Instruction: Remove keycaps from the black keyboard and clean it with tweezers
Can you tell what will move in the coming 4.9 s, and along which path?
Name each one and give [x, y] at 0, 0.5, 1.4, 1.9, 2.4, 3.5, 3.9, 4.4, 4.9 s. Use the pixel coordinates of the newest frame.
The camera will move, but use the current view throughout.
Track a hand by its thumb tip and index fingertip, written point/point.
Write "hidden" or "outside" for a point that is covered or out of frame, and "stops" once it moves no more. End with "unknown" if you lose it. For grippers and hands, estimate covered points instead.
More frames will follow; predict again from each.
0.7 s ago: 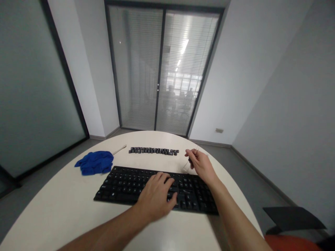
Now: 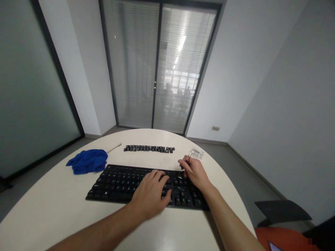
right hand: [178, 160]/[182, 168] [180, 158]/[181, 168] [185, 156]/[183, 163] [182, 159]/[182, 165] [182, 160]/[181, 167] [184, 161]/[183, 167] [182, 162]/[182, 168] stops

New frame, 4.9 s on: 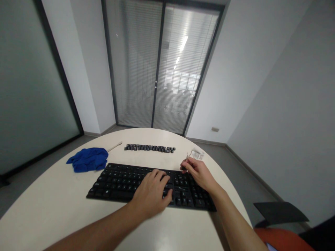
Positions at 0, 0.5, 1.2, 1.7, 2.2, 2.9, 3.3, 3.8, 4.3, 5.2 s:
wire keycap puller with black handle: [185, 165] [184, 165] [185, 168] [184, 166] [186, 164] [177, 165] [177, 166] [177, 166] [178, 166] [179, 169]
left hand: [170, 189]/[171, 180] [170, 190]/[171, 180] [170, 190]/[172, 180] [170, 190]/[171, 180] [170, 190]/[171, 180] [167, 179]/[167, 174] [166, 179]/[166, 174] [166, 178]/[167, 175] [165, 178]/[168, 175] [165, 178]/[168, 178]
right hand: [182, 163]/[183, 169] [181, 166]/[181, 171] [180, 172]/[182, 173] [180, 172]/[181, 173] [180, 167]/[181, 168] [170, 168]/[171, 168] [170, 169]/[171, 168] [170, 168]/[171, 168] [170, 167]/[171, 167] [171, 169]/[173, 170]

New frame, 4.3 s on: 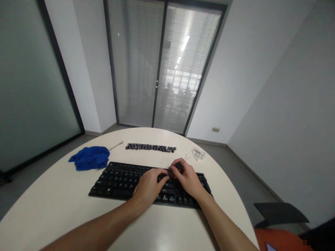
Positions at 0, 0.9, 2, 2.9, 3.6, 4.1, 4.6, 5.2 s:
wire keycap puller with black handle: [178, 166] [180, 169] [177, 172] [193, 163] [185, 156] [185, 153] [185, 152] [180, 148]
black keycap: [170, 172] [170, 172] [167, 171] [184, 160] [177, 156] [177, 157] [177, 156] [176, 151]
right hand: [171, 167]/[172, 166] [172, 168]/[174, 170] [168, 175]/[167, 170] [186, 162]/[185, 158] [181, 159]/[179, 155] [179, 155]/[179, 156] [181, 156]/[180, 156] [179, 151]/[179, 151]

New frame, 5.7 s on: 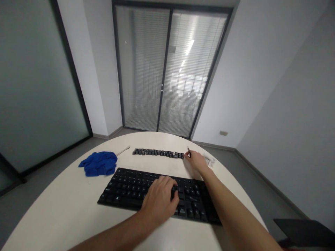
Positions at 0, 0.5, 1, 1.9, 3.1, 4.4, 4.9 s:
wire keycap puller with black handle: [189, 153] [205, 164] [203, 172] [199, 175] [202, 173] [189, 178] [189, 177]
left hand: [174, 192]/[177, 188] [175, 192]/[178, 188] [175, 192]/[178, 189] [175, 192]/[178, 189] [175, 192]/[178, 189] [174, 180]/[174, 179] [174, 184]/[174, 178]
right hand: [186, 155]/[187, 155] [200, 156]/[200, 165] [195, 166]/[197, 176] [191, 171]/[193, 181] [196, 175]/[197, 183] [178, 176]/[175, 176] [179, 176]/[178, 174]

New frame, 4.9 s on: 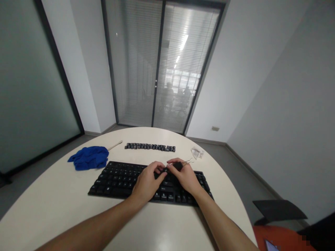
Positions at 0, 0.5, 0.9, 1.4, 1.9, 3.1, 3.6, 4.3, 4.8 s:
wire keycap puller with black handle: [178, 166] [178, 166] [180, 165] [178, 169] [178, 170] [185, 156] [181, 151] [179, 150] [182, 147]
black keycap: [164, 170] [164, 170] [164, 169] [164, 167] [165, 168] [182, 159] [179, 153] [177, 151] [177, 151]
left hand: [164, 173]/[164, 168] [164, 172]/[166, 171] [164, 172]/[164, 168] [165, 170]/[163, 168] [163, 170]/[163, 169] [165, 180]/[167, 176] stops
right hand: [169, 165]/[168, 164] [168, 165]/[168, 165] [176, 159]/[171, 167] [168, 169]/[165, 166] [168, 170]/[166, 167] [183, 160]/[182, 159] [181, 154]/[180, 153] [179, 151]/[178, 150] [179, 146]/[181, 144]

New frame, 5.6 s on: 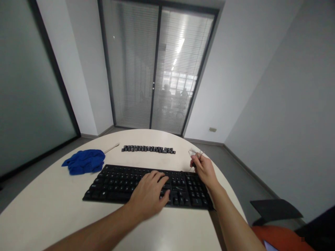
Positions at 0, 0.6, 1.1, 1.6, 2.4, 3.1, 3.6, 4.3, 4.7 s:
right hand: [192, 155]/[192, 165] [189, 156]/[188, 168] [187, 157]/[187, 169] [185, 161]/[185, 175] [187, 159]/[186, 173] [183, 168]/[185, 172] stops

